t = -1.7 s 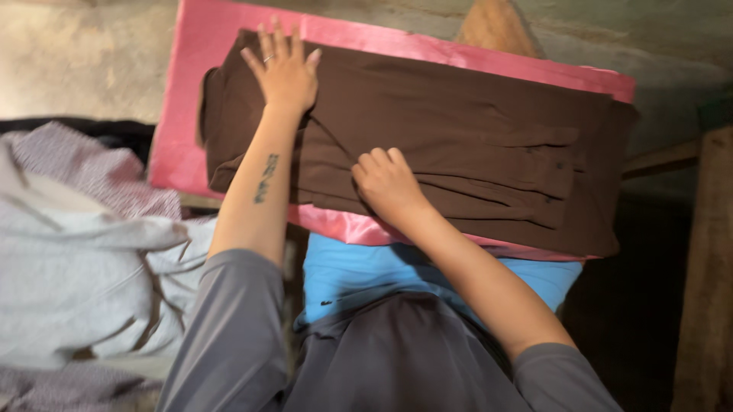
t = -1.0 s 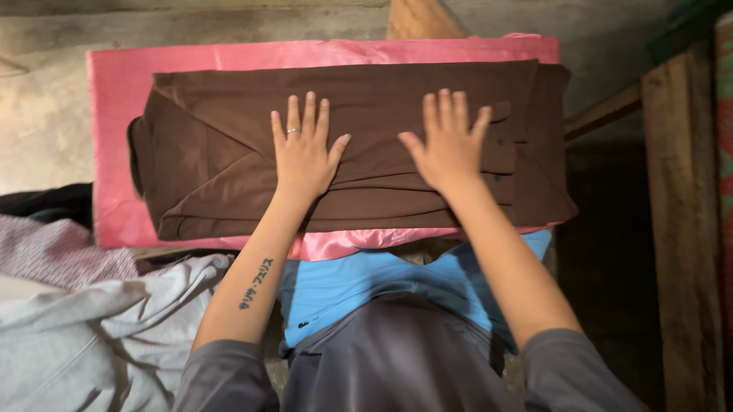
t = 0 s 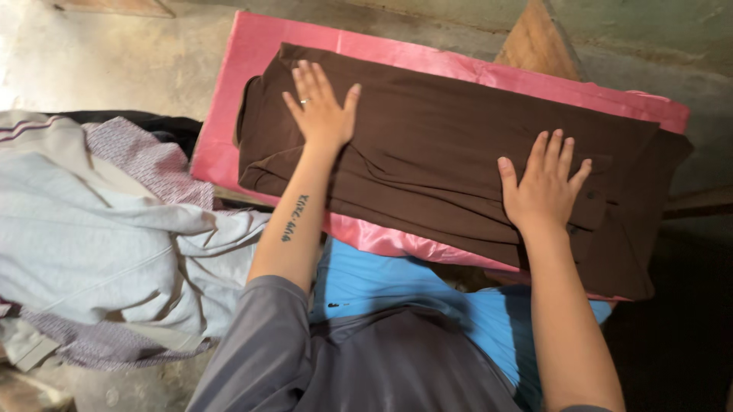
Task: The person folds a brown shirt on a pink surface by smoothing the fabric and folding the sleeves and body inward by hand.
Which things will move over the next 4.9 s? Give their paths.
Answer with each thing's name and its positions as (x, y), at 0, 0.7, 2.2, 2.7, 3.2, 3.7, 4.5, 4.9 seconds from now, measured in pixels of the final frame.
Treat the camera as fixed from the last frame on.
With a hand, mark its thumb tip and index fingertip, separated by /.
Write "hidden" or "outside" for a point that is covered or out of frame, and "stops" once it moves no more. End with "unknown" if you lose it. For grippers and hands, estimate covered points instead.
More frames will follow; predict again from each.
left hand: (356, 88)/(312, 64) (435, 154)/(440, 124) (384, 105)/(339, 79) (340, 69)/(294, 51) (447, 140)/(433, 100) (438, 145)/(431, 106) (440, 146)/(434, 107) (438, 152)/(429, 110)
right hand: (503, 161)/(547, 133) (435, 153)/(450, 126) (524, 163)/(573, 142) (528, 160)/(578, 139) (530, 161)/(579, 134) (437, 146)/(466, 114) (504, 170)/(554, 137) (521, 178)/(569, 148)

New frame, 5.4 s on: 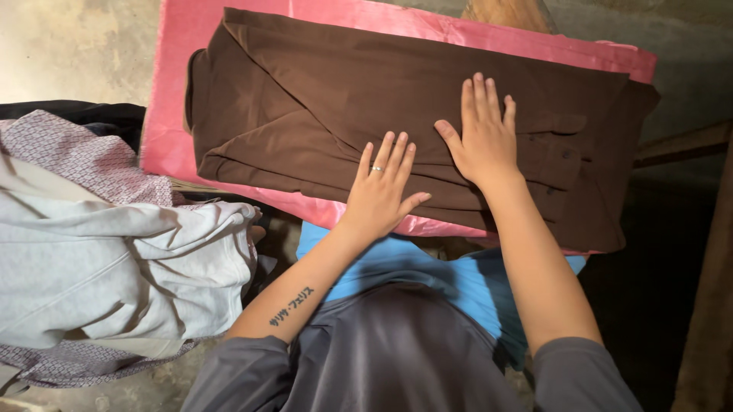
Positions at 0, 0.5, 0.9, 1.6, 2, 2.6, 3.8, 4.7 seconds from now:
left hand: (427, 196)/(410, 144) (405, 176)/(368, 129) (375, 129)/(364, 107) (368, 87)/(354, 59) (370, 93)/(356, 60) (373, 94)/(360, 61) (520, 193)/(529, 143) (551, 140)/(556, 128)
right hand: (438, 124)/(469, 84) (414, 131)/(441, 84) (392, 117)/(397, 81) (366, 127)/(398, 79) (410, 128)/(454, 84) (471, 142)/(511, 104) (552, 200)/(561, 202) (528, 179)/(563, 156)

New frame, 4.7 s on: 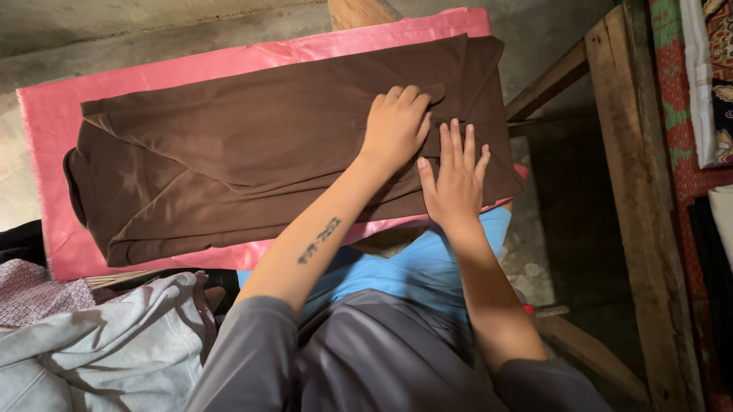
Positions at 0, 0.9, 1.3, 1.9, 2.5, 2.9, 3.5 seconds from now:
left hand: (426, 116)/(425, 103) (432, 126)/(429, 113) (432, 123)/(404, 74) (387, 122)/(356, 80) (285, 153)/(255, 128) (478, 225)/(483, 211) (483, 210)/(481, 206)
right hand: (421, 161)/(444, 126) (421, 161)/(445, 126) (424, 165)/(448, 130) (425, 163)/(447, 128) (494, 182)/(508, 158) (509, 235)/(505, 229) (521, 194)/(517, 203)

